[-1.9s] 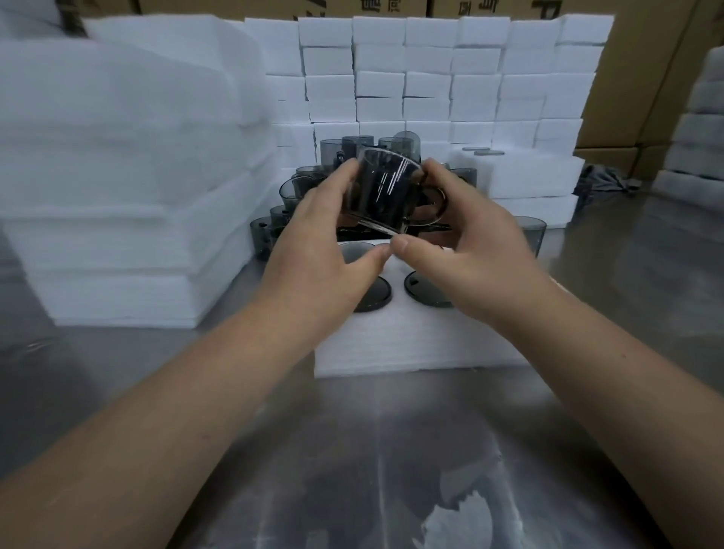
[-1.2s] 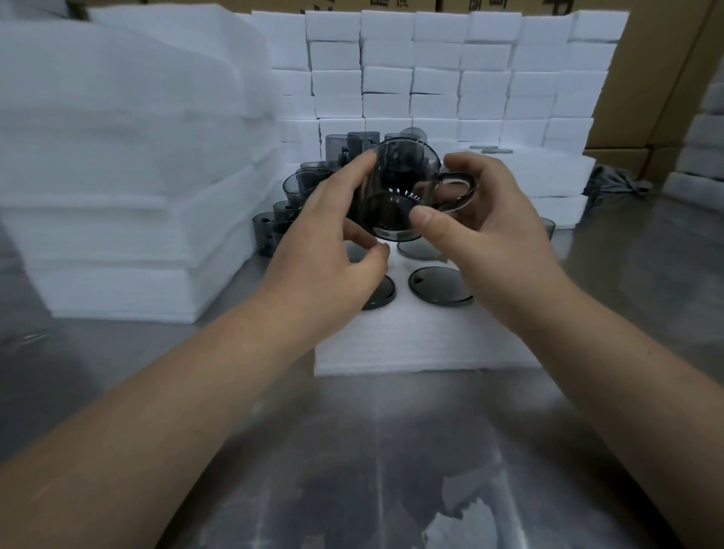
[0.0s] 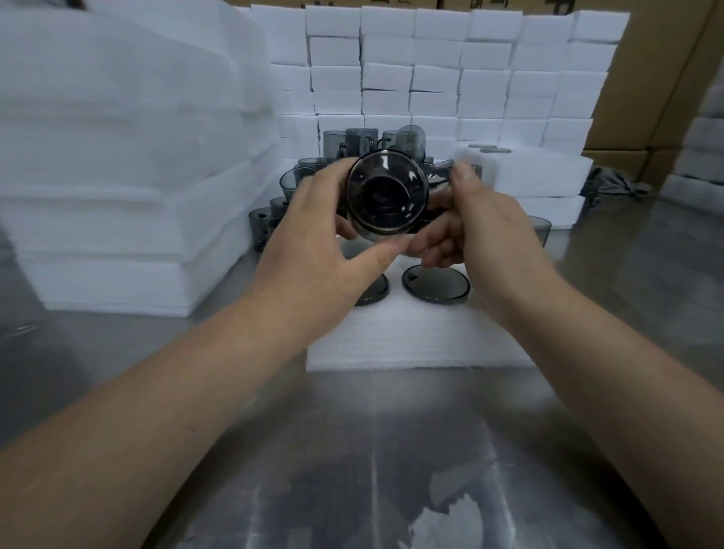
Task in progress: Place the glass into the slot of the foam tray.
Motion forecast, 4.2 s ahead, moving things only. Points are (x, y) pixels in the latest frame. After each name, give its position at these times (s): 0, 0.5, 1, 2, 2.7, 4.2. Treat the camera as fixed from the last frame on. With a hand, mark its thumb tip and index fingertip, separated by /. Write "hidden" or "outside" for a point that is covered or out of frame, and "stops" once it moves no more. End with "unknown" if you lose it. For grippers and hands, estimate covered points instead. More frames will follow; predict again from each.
smoky gray glass mug: (387, 196) (390, 208) (443, 167) (409, 207) (418, 224) (513, 250)
left hand: (412, 240)/(384, 161) (386, 250)/(382, 155) (397, 240)/(335, 125) (366, 204)/(344, 245) (377, 215)/(354, 256) (384, 247)/(371, 265)
right hand: (449, 159)/(409, 207) (414, 191)/(397, 191) (457, 150)/(415, 175) (441, 174)/(426, 189) (425, 213)/(415, 183) (490, 236)/(532, 252)

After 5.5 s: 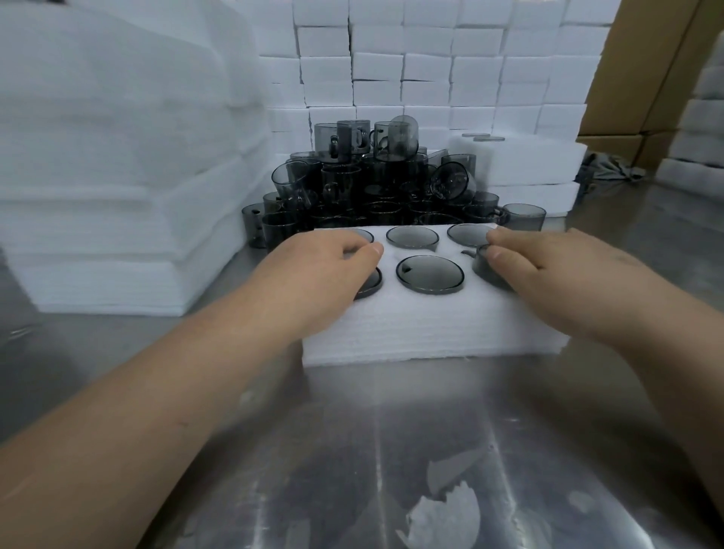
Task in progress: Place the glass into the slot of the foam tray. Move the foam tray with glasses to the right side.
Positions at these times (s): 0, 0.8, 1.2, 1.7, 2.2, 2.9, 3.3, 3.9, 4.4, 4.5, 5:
smoky gray glass mug: (499, 266) (493, 267) (503, 266) (597, 271) (625, 259) (670, 247) (680, 245) (711, 245) (703, 248) stops
white foam tray with glasses: (432, 302) (432, 302) (432, 302) (528, 295) (559, 285) (603, 274) (610, 272) (637, 271) (630, 274) stops
left hand: (376, 237)/(372, 261) (331, 200)/(332, 237) (334, 217)/(334, 239) (373, 215)/(406, 224) (360, 226)/(373, 234) (382, 254)/(392, 261) (388, 263)/(396, 272) (391, 269)/(399, 281) (389, 272)/(397, 283) (387, 271)/(395, 281) (348, 269)/(322, 210)
right hand: (488, 241)/(480, 245) (452, 263)/(459, 261) (445, 263)/(455, 230) (373, 353)/(383, 274) (428, 300)/(434, 257) (494, 261)/(496, 231) (511, 253)/(506, 223) (543, 264)/(525, 231) (535, 267)/(527, 235) (531, 264)/(525, 236) (415, 277)/(421, 274)

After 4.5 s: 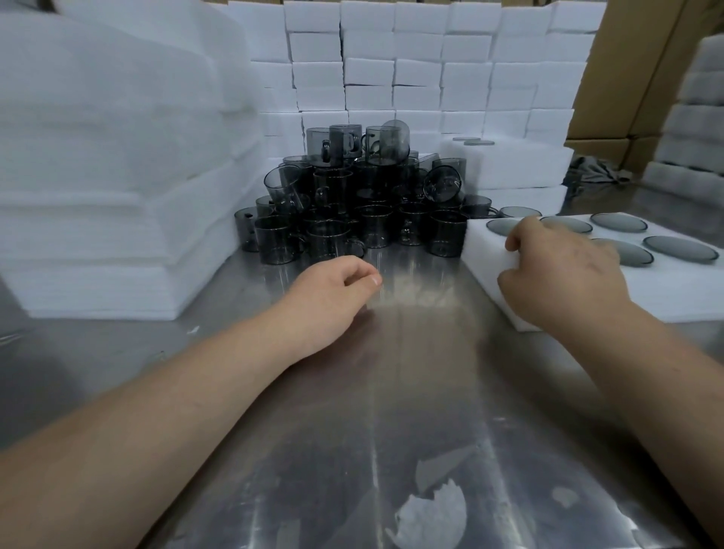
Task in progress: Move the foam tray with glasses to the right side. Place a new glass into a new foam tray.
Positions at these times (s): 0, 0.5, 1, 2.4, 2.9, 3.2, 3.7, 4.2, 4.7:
smoky gray glass mug: (328, 240) (330, 245) (336, 246) hidden hidden hidden (517, 107) (433, 163) (398, 184)
white foam tray: (106, 65) (106, 65) (106, 65) (106, 65) (237, 157) (299, 202) (399, 272) (392, 279) (392, 279)
left hand: (377, 274)/(385, 284) (340, 271)/(314, 214) (345, 272)/(324, 218) unknown
right hand: (518, 266)/(512, 238) (405, 279)/(410, 276) (375, 286)/(372, 263) unknown

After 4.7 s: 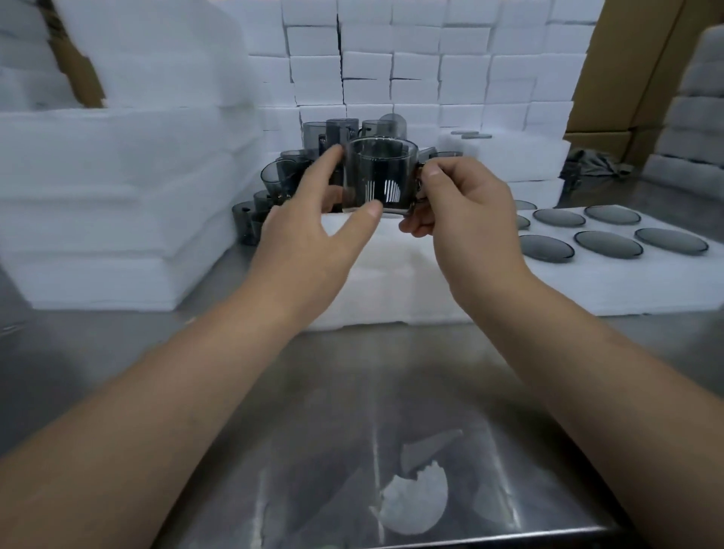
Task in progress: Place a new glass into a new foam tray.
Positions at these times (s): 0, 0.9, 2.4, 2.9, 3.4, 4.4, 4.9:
smoky gray glass mug: (380, 175) (370, 193) (366, 160) (368, 163) (367, 176) (409, 186) (394, 171)
left hand: (381, 201)/(349, 138) (370, 232)/(336, 140) (376, 223)/(342, 160) (377, 231)/(374, 177) (387, 236)/(376, 186) (293, 231)/(299, 225) (351, 216)/(345, 149)
right hand: (425, 165)/(411, 175) (415, 175)/(397, 185) (408, 155)/(386, 164) (396, 137)/(329, 173) (386, 169)/(342, 184) (383, 195)/(411, 138) (400, 177)/(383, 162)

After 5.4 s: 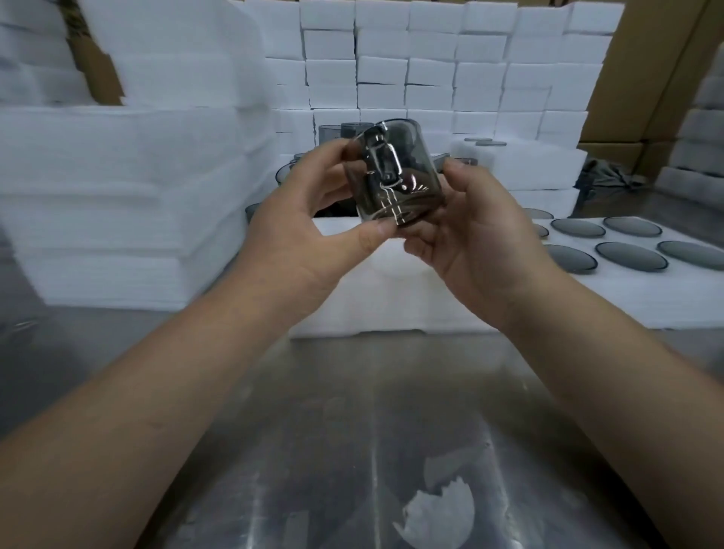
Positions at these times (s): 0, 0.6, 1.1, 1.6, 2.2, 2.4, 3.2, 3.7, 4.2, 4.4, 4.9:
smoky gray glass mug: (393, 173) (298, 186) (329, 183) (328, 207) (329, 214) (325, 213) (328, 214) (331, 215) (334, 219) (335, 220) (337, 225)
left hand: (406, 222)/(381, 140) (326, 204)/(284, 172) (337, 167)/(324, 169) (342, 208)/(327, 207) (340, 220)/(333, 202) (336, 220)/(323, 170) (319, 214)/(343, 190) (299, 211)/(326, 209) (334, 211)/(351, 184) (336, 208)/(350, 189) (339, 217)/(352, 191)
right hand: (430, 166)/(394, 179) (384, 240)/(377, 222) (374, 252)/(370, 237) stops

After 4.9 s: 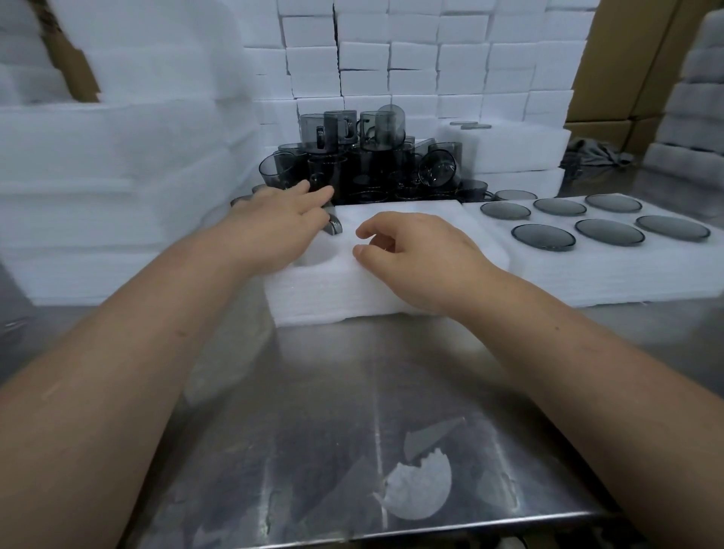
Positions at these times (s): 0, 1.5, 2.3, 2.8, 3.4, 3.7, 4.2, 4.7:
smoky gray glass mug: (277, 171) (277, 171) (277, 171) (277, 171) (284, 167) (287, 166) (277, 105) (336, 176)
left hand: (322, 206)/(334, 180) (329, 233)/(336, 238) (318, 216)/(320, 236) (315, 221)/(317, 242) (310, 172)/(305, 137) (290, 190)/(283, 197) (254, 96)/(251, 88) (298, 152)/(314, 155)
right hand: (353, 237)/(348, 225) (350, 238)/(346, 225) (353, 238)/(348, 226) (352, 238)/(347, 226) (352, 241)/(347, 228) (350, 242)/(346, 230) (352, 241)/(347, 228) (350, 222)/(383, 149)

